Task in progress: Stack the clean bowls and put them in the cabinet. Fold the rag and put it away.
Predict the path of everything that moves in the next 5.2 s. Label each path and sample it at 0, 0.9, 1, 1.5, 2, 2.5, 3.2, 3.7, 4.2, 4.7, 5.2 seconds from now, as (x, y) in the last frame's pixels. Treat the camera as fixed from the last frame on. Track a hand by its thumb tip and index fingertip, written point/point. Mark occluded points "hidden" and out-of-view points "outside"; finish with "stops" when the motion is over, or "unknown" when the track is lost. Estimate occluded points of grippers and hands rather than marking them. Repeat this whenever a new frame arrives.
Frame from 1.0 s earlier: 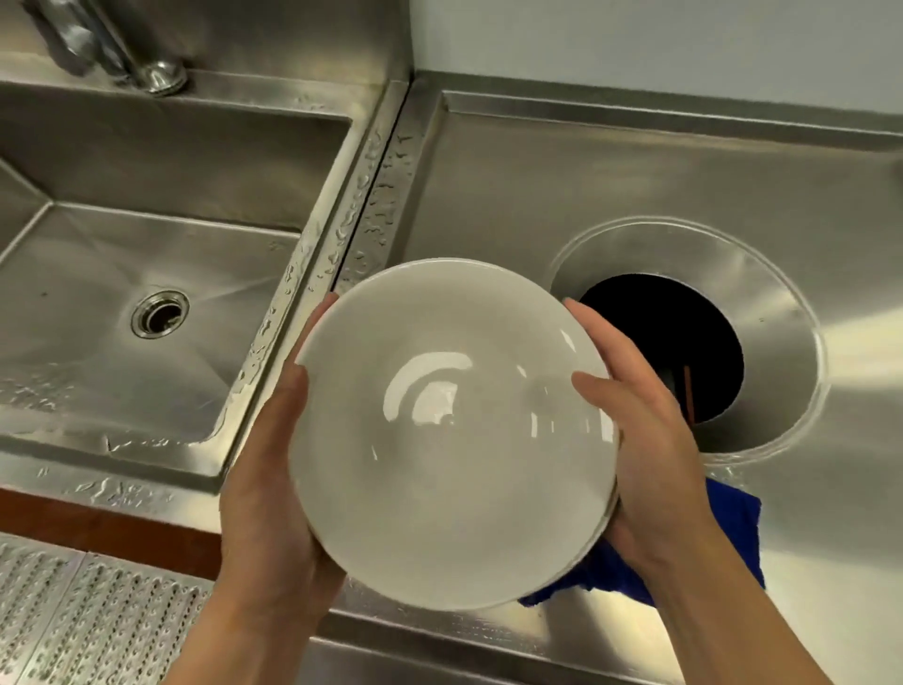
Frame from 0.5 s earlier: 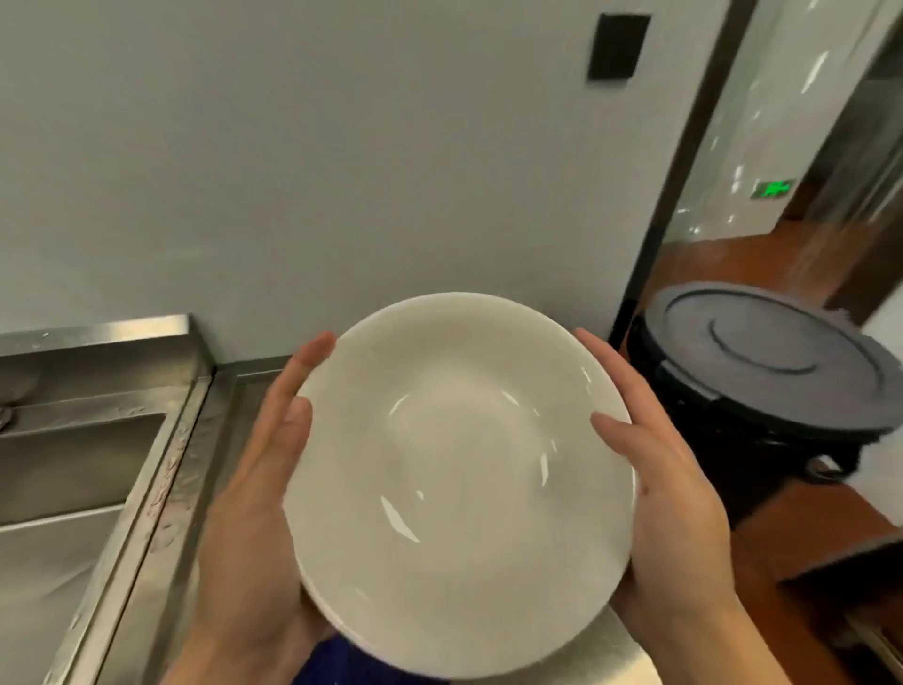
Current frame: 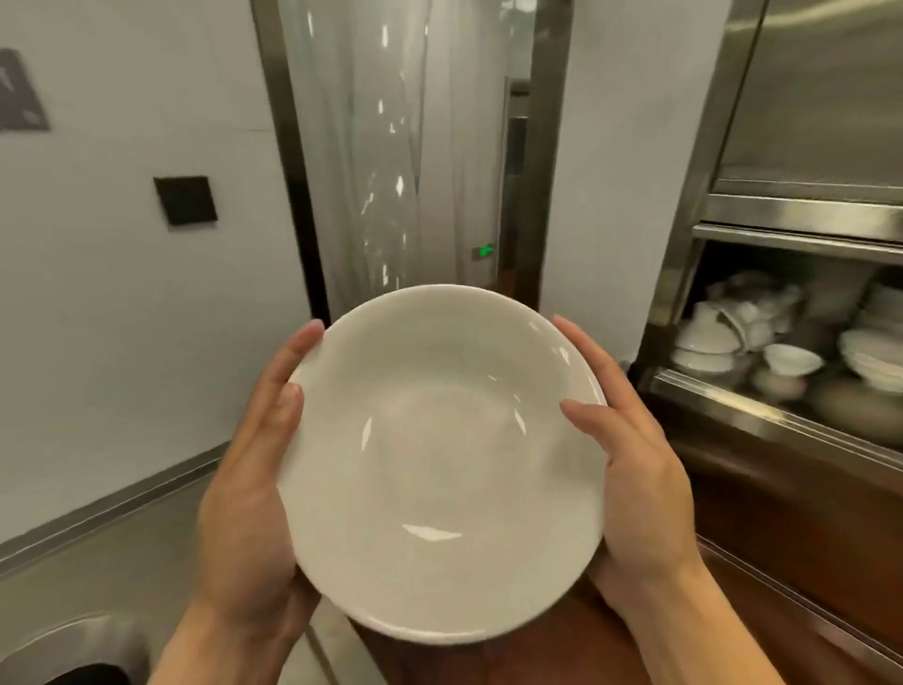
stack of white bowls: (443, 463) outside outside outside outside (897, 399) (897, 399) hidden hidden hidden hidden
left hand: (266, 366)/(278, 317) (900, 336)/outside outside (873, 356)/(881, 347) (850, 363)/(862, 354) (854, 347)/(864, 341) (758, 353)/(727, 342) unknown
right hand: (567, 406)/(555, 321) outside outside outside outside outside (783, 361)/(741, 346) outside outside outside outside

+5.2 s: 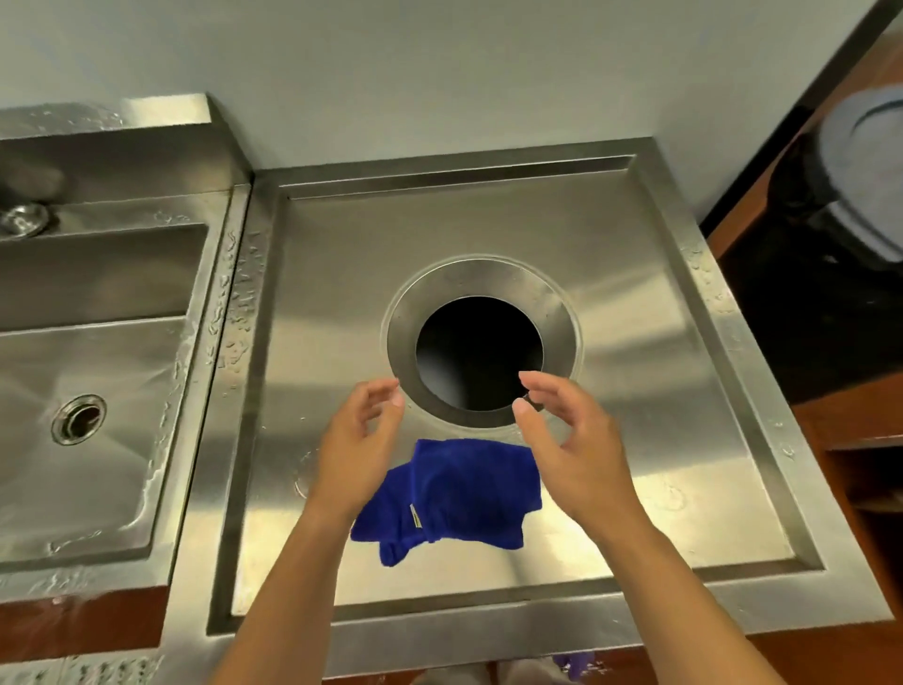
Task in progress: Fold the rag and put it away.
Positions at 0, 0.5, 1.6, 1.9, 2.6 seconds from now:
blue rag: (454, 497) (461, 497) (659, 441) (685, 427) (653, 418)
left hand: (396, 397)/(400, 381) (444, 472)/(414, 454) (641, 404)/(619, 408) (664, 391)/(651, 405) (620, 399)/(610, 375)
right hand: (517, 402)/(519, 374) (489, 484)/(504, 439) (745, 406)/(762, 386) (756, 394)/(766, 385) (710, 405)/(731, 372)

